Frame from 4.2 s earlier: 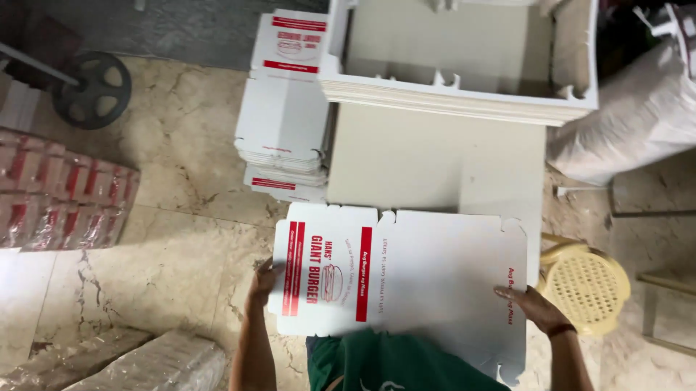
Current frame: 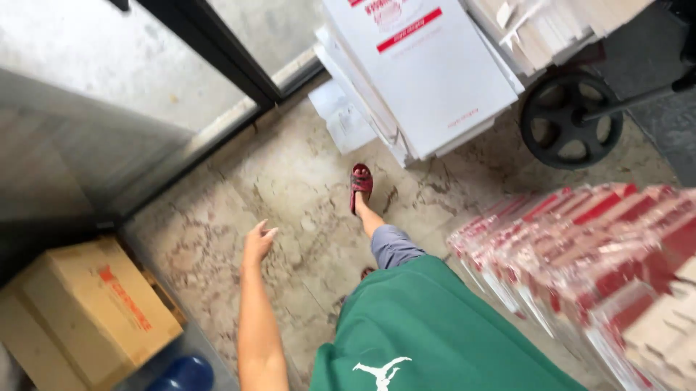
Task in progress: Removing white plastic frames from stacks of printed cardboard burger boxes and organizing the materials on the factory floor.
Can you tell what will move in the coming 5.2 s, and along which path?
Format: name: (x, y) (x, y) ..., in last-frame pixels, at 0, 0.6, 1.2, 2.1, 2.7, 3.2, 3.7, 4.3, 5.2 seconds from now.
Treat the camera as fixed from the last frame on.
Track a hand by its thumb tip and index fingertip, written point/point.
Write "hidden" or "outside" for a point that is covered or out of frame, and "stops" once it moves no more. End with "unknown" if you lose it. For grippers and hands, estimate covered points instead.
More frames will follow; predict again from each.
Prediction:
stack of untrimmed burger box sheets: (424, 54) (424, 54) (431, 52) (441, 40) (442, 50) (441, 49) (438, 50) (435, 57) (441, 50)
left hand: (280, 226)/(270, 216) (339, 24)/(334, 8) (330, 4)/(329, 3) (466, 23)/(476, 10) (474, 30)/(477, 18) (474, 29)/(478, 20) (484, 32)/(468, 16) (480, 28)/(467, 13) (492, 5)/(478, 3)
right hand: (484, 351)/(481, 351) (415, 164)/(409, 180) (423, 142)/(415, 158) (427, 88)/(419, 91) (419, 98)/(410, 106) (418, 98)/(408, 102) (417, 100)/(402, 110) (390, 113)/(383, 121) (410, 104)/(396, 113)

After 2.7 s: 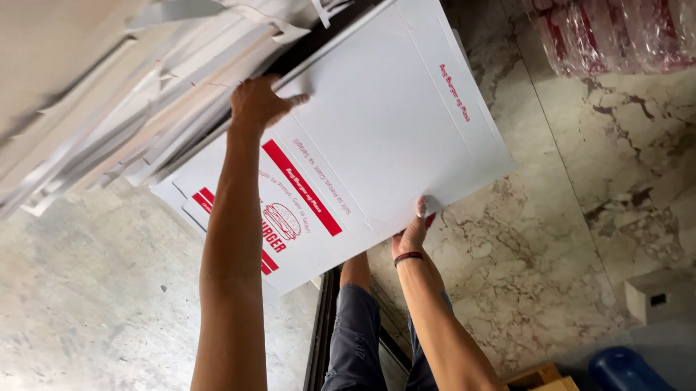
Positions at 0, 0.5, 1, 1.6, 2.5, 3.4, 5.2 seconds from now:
stack of untrimmed burger box sheets: (343, 152) (342, 153) (340, 156) (344, 152) (358, 170) (524, 264) hidden
left hand: (309, 93)/(277, 72) (308, 93)/(280, 72) (313, 71)/(280, 97) (306, 80)/(272, 94) (311, 108)/(283, 110) (456, 296)/(417, 232) unknown
right hand: (422, 195)/(418, 194) (420, 195)/(411, 195) (421, 195)/(412, 194) (416, 211)/(414, 208) (423, 201)/(413, 200) (567, 297)/(536, 258) outside

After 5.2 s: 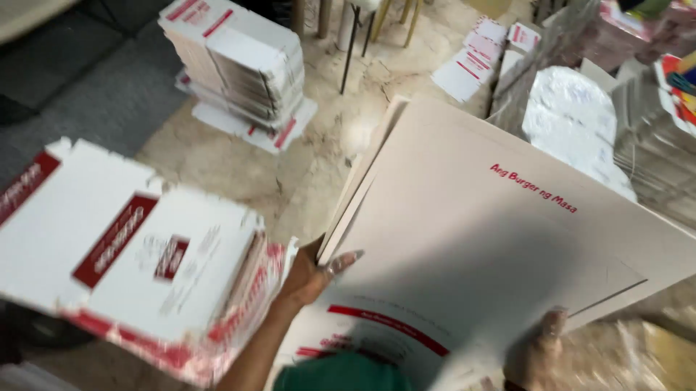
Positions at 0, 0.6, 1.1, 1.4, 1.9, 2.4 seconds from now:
stack of untrimmed burger box sheets: (462, 255) (424, 103) outside outside outside outside
left hand: (354, 271)/(349, 250) (352, 102)/(343, 107) outside outside outside (376, 1)/(375, 12)
right hand: (560, 311)/(537, 330) (497, 136)/(489, 159) unknown

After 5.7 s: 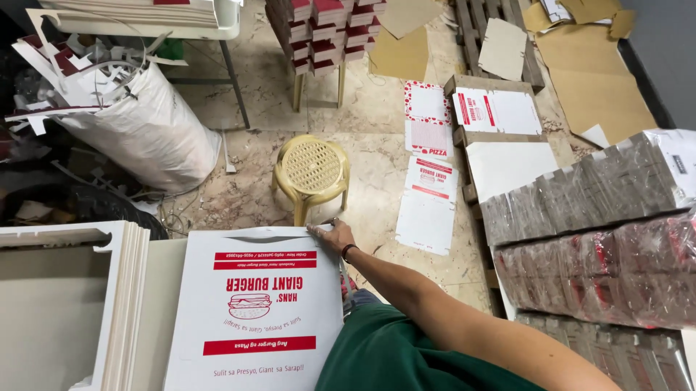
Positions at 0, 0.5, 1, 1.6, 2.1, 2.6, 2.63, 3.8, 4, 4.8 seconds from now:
stack of untrimmed burger box sheets: (256, 342) (238, 359) (239, 384) (243, 376) (247, 374) (256, 380) (255, 381) (249, 389) (254, 386) outside
right hand: (307, 227)/(320, 225) (299, 233)/(310, 231) (318, 236)/(319, 225) (309, 239)/(310, 226) (317, 239)/(313, 227) (316, 227)/(315, 218) (318, 224)/(318, 216) (316, 228)/(322, 217) (311, 229)/(316, 217) (317, 224)/(307, 222)

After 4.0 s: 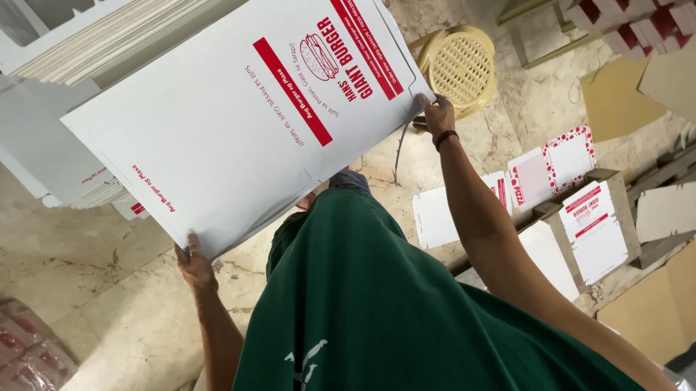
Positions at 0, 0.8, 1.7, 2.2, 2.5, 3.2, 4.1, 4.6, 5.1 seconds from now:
stack of untrimmed burger box sheets: (256, 119) (251, 124) (242, 115) (250, 105) (263, 100) (301, 73) (280, 105) (276, 111) (271, 125)
left hand: (189, 233)/(178, 236) (210, 225)/(162, 233) (206, 227)/(169, 231) (245, 189)/(181, 183) (380, 109)/(382, 73) (342, 65)/(333, 75) (368, 184)/(373, 190) (235, 226)/(240, 210) (187, 206)/(225, 220)
right hand: (419, 92)/(429, 92) (429, 94)/(425, 83) (426, 81)/(424, 73) (416, 52)/(427, 64) (420, 30)/(424, 43) (417, 74)/(414, 62) (423, 81)/(422, 82) (457, 24)/(433, 37) (434, 95)/(437, 90)

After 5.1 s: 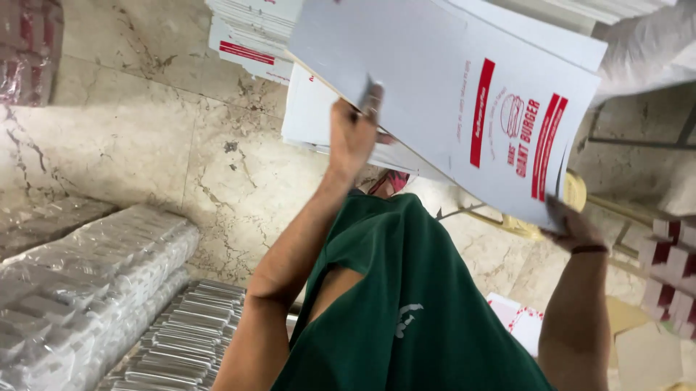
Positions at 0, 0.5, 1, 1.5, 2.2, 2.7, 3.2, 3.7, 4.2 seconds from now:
stack of untrimmed burger box sheets: (446, 98) (446, 111) (437, 110) (473, 119) (524, 123) (559, 93) (426, 109) (451, 109) (448, 108)
white cardboard trim strip: hidden hidden hidden hidden (573, 199) (549, 195) (565, 157) (556, 153) (541, 140)
left hand: (379, 87)/(385, 125) (343, 142)/(342, 138) (319, 141)/(318, 147) (463, 166)/(456, 146) (513, 200)/(523, 152) (530, 230)/(529, 204) (537, 186)/(521, 195) (541, 170)/(542, 169) (532, 156)/(507, 161)
right hand: (547, 198)/(547, 197) (524, 229)/(538, 195) (513, 221)/(529, 210) (526, 217)/(509, 211) (555, 212)/(534, 244) (551, 205)/(544, 211) (473, 211)/(484, 211) (464, 209)/(468, 212) (449, 217)/(450, 220)

